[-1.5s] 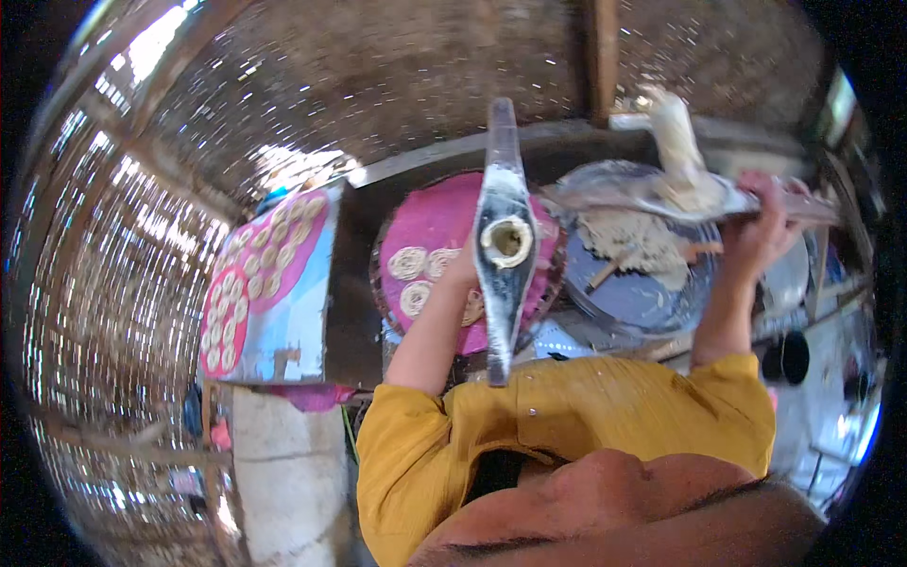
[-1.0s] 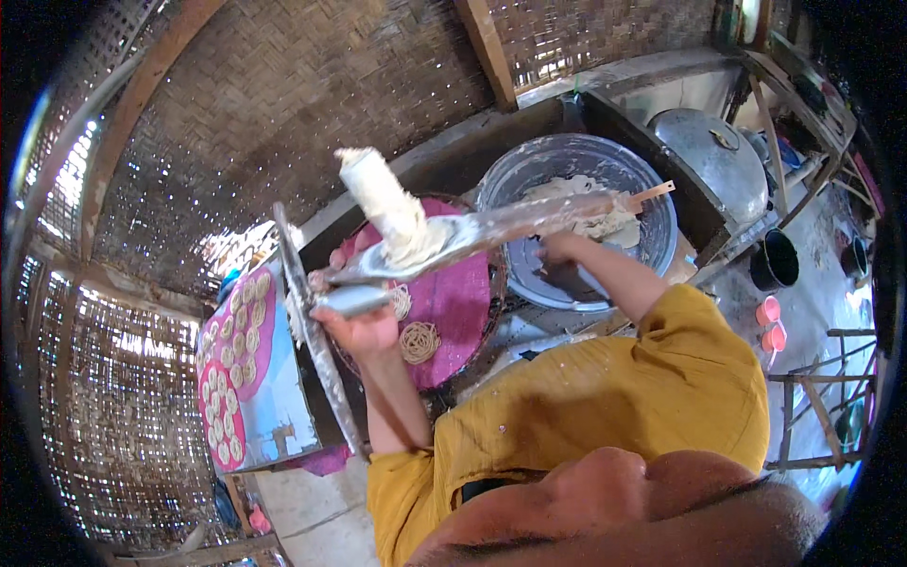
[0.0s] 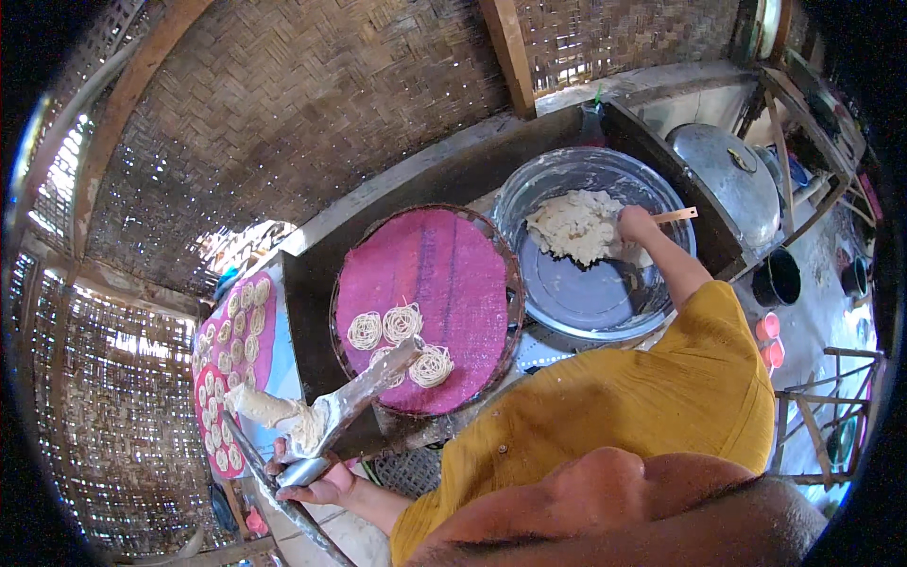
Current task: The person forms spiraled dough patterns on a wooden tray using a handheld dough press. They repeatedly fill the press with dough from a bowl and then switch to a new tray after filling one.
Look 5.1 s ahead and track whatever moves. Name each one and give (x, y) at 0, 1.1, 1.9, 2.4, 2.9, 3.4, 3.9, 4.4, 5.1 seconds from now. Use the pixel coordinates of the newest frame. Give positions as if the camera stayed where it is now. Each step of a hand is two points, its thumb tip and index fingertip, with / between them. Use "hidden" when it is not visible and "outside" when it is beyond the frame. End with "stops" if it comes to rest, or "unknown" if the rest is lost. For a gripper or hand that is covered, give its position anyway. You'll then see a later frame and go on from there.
metal dough press barrel with two handles: (281, 485) (266, 511) (372, 403) (352, 402) (345, 409) (328, 415) (364, 397) (293, 391) (337, 283)
wooden press handle with white plunger: (317, 422) (354, 460) (319, 380) (309, 394) (387, 421) (381, 423) (322, 390) (368, 404) (423, 306)
long narrow dough knife with wooden handle: (612, 227) (588, 212) (393, 432) (357, 401) (360, 410) (363, 388) (362, 401) (374, 304) (459, 339)
left hand: (278, 499)/(269, 465) (298, 507)/(269, 469) (369, 393)/(354, 373) (352, 402)/(338, 387) (349, 400)/(334, 384) (346, 403)/(321, 388) (362, 397)/(343, 380) (298, 368)/(291, 345) (328, 263)/(345, 245)
right hand: (624, 227)/(625, 225) (622, 228)/(613, 223) (403, 427)/(369, 432) (406, 357)/(376, 352) (407, 364)/(388, 356) (408, 347)/(392, 327) (394, 378)/(392, 361) (439, 288)/(425, 272) (501, 321)/(496, 306)

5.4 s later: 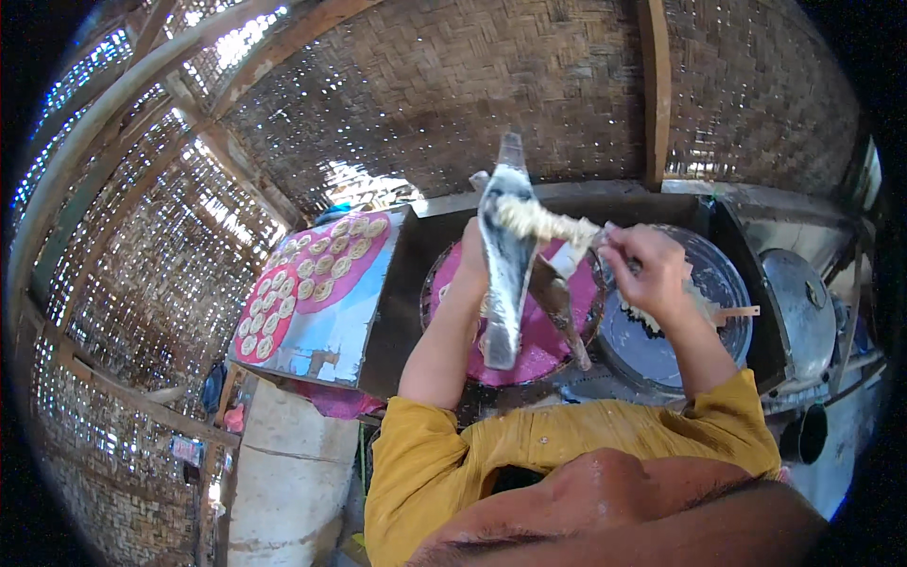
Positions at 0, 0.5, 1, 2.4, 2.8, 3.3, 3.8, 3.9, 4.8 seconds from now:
metal dough press barrel with two handles: (507, 238) (383, 255) (424, 257) (445, 364) (408, 387) (417, 362) (490, 350) (501, 347) (488, 317)
wooden press handle with white plunger: (550, 283) (470, 289) (522, 314) (467, 338) (376, 408) (452, 340) (544, 284) (553, 275) (506, 282)
long narrow dough knife with wooden handle: (584, 232) (673, 318) (695, 324) hidden hidden hidden hidden hidden hidden
left hand: (531, 229)/(524, 217) (394, 259)/(399, 233) (439, 295)/(431, 225) (482, 353)/(464, 325) (418, 392)/(405, 374) (463, 359)/(445, 323) (357, 260)/(409, 171) (361, 252)/(400, 158) (394, 254)/(416, 246)
right hand: (607, 252)/(613, 235) (682, 311)/(687, 311) (575, 292)/(506, 327) (567, 293)/(576, 238) (608, 287)/(605, 295) (596, 358)/(582, 364) (604, 348)/(552, 350) (601, 341)/(552, 345) (599, 322)/(574, 326)

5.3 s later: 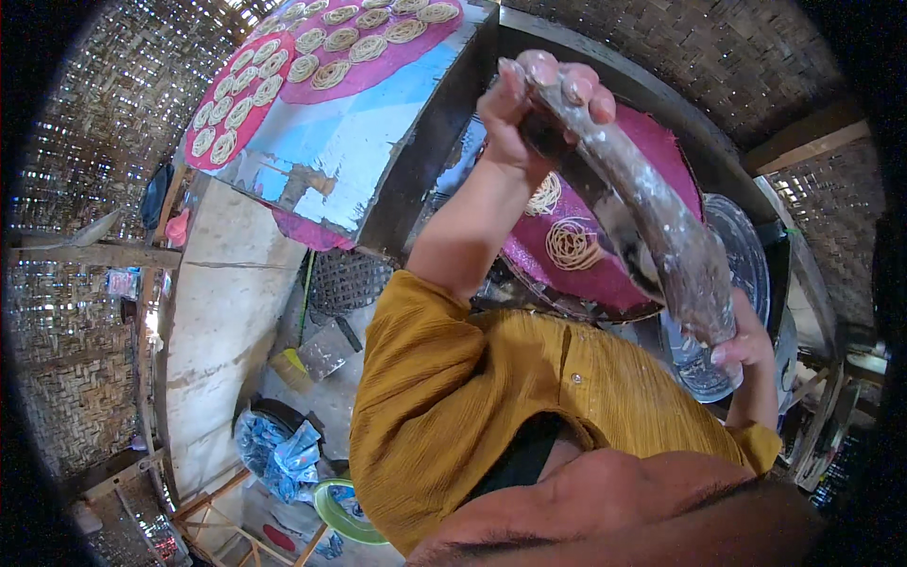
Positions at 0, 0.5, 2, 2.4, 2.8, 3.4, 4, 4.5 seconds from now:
metal dough press barrel with two handles: (624, 244) (620, 246) (648, 234) (654, 209) (654, 214) (643, 190) (650, 200) (679, 183)
wooden press handle with white plunger: (672, 234) (668, 249) (708, 219) (701, 200) (693, 211) (684, 196) (690, 218) (712, 202)
left hand: (476, 67)/(530, 79) (484, 79)/(541, 105) (509, 4)/(633, 3) (570, 29)/(622, 48) (549, 40)/(593, 69) (511, 16)/(558, 45) (645, 119)/(666, 150) (624, 190)/(620, 187)
right hand: (719, 361)/(683, 293) (709, 370)/(680, 306) (719, 333)/(669, 292) (726, 268)/(687, 268) (724, 283)/(695, 278) (715, 289)/(697, 267) (724, 312)/(704, 284) (723, 292)/(707, 270)

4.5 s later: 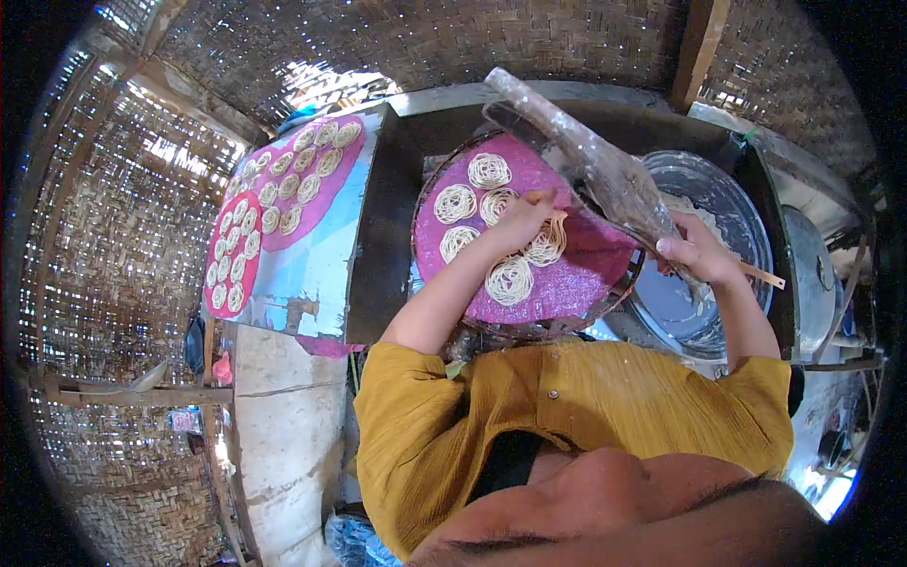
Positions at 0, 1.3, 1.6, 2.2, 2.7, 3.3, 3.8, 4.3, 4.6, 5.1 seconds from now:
metal dough press barrel with two handles: (570, 177) (583, 257) (577, 261) (588, 265) (599, 237) (568, 210) (399, 332) (381, 344) (449, 258) (546, 267)
wooden press handle with white plunger: (609, 173) (614, 239) (620, 250) (632, 258) (636, 232) (609, 203) (350, 319) (335, 333) (492, 250) (574, 241)
round woven tray with pink liner: (527, 234) (527, 234) (527, 234) (527, 234) (527, 234) (527, 234) (526, 225) (511, 237) stops
left hand: (551, 206)/(551, 204) (419, 142)/(471, 97) (420, 147)/(475, 103) (451, 147)/(522, 117) (598, 229)/(602, 233) (578, 251)/(564, 194) (378, 287)/(381, 275) (343, 316)/(343, 308) (484, 252)/(473, 238) (385, 154)/(440, 110)
right hand: (660, 248)/(646, 236) (667, 287)/(672, 303) (679, 303)/(684, 309) (685, 320)/(685, 316) (679, 303)/(673, 296) (650, 283)/(642, 279) (642, 204)/(638, 217) (594, 308)/(584, 318) (601, 316)/(584, 324) (636, 261)/(635, 302)

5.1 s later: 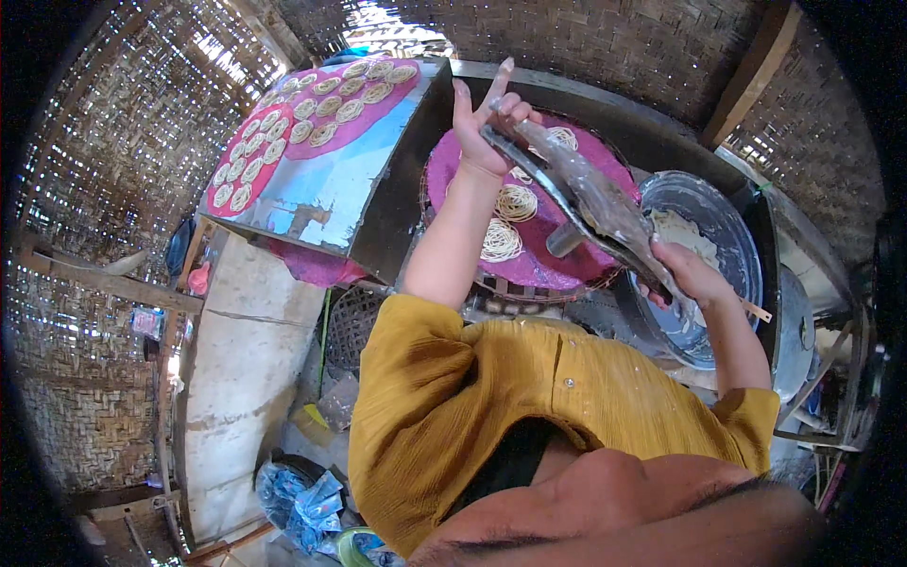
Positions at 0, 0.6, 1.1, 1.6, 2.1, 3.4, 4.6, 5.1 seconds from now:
metal dough press barrel with two handles: (571, 220) (544, 208) (541, 213) (569, 204) (592, 177) (664, 231) (607, 133) (595, 147)
wooden press handle with white plunger: (602, 203) (577, 197) (582, 212) (612, 213) (627, 186) (753, 235) (763, 229) (746, 189)
left hand: (451, 83)/(511, 64) (411, 97)/(463, 66) (401, 100)/(457, 69) (553, 145)/(580, 146) (573, 209)/(583, 213) (633, 232)/(638, 216) (623, 139)/(661, 113) (630, 128)/(645, 113)
right hand: (652, 237)/(642, 279) (641, 247)/(646, 274) (641, 269)/(634, 258) (665, 275)/(660, 277) (667, 255)/(661, 256) (704, 244)/(739, 183) (826, 269)/(834, 279) (798, 214)/(798, 212)

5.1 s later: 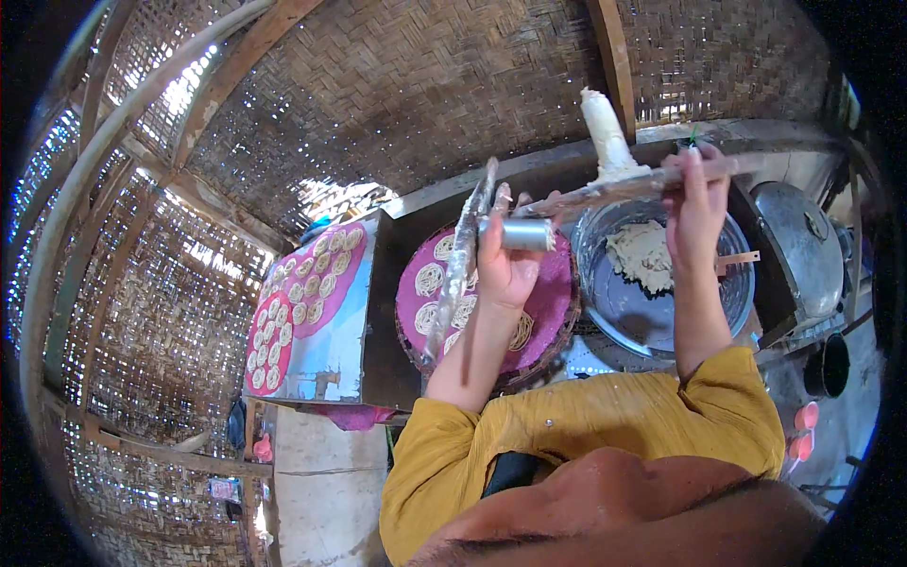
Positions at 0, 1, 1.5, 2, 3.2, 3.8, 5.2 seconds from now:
metal dough press barrel with two handles: (475, 248) (500, 259) (495, 261) (498, 263) (494, 267) (500, 264) (374, 296)
wooden press handle with white plunger: (621, 181) (629, 184) (624, 184) (628, 187) (625, 193) (641, 218) (518, 298)
left hand: (489, 217)/(504, 188) (504, 230)/(533, 221) (502, 235)/(529, 223) (507, 235)/(536, 222) (504, 241)/(526, 227) (516, 244)/(539, 225) (416, 292)/(398, 258)
right hand: (687, 155)/(694, 149) (556, 260)/(562, 223) (557, 272)/(556, 218) (554, 275)/(560, 216) (556, 264)/(550, 231) (561, 256)/(554, 220) (719, 274)/(721, 273)

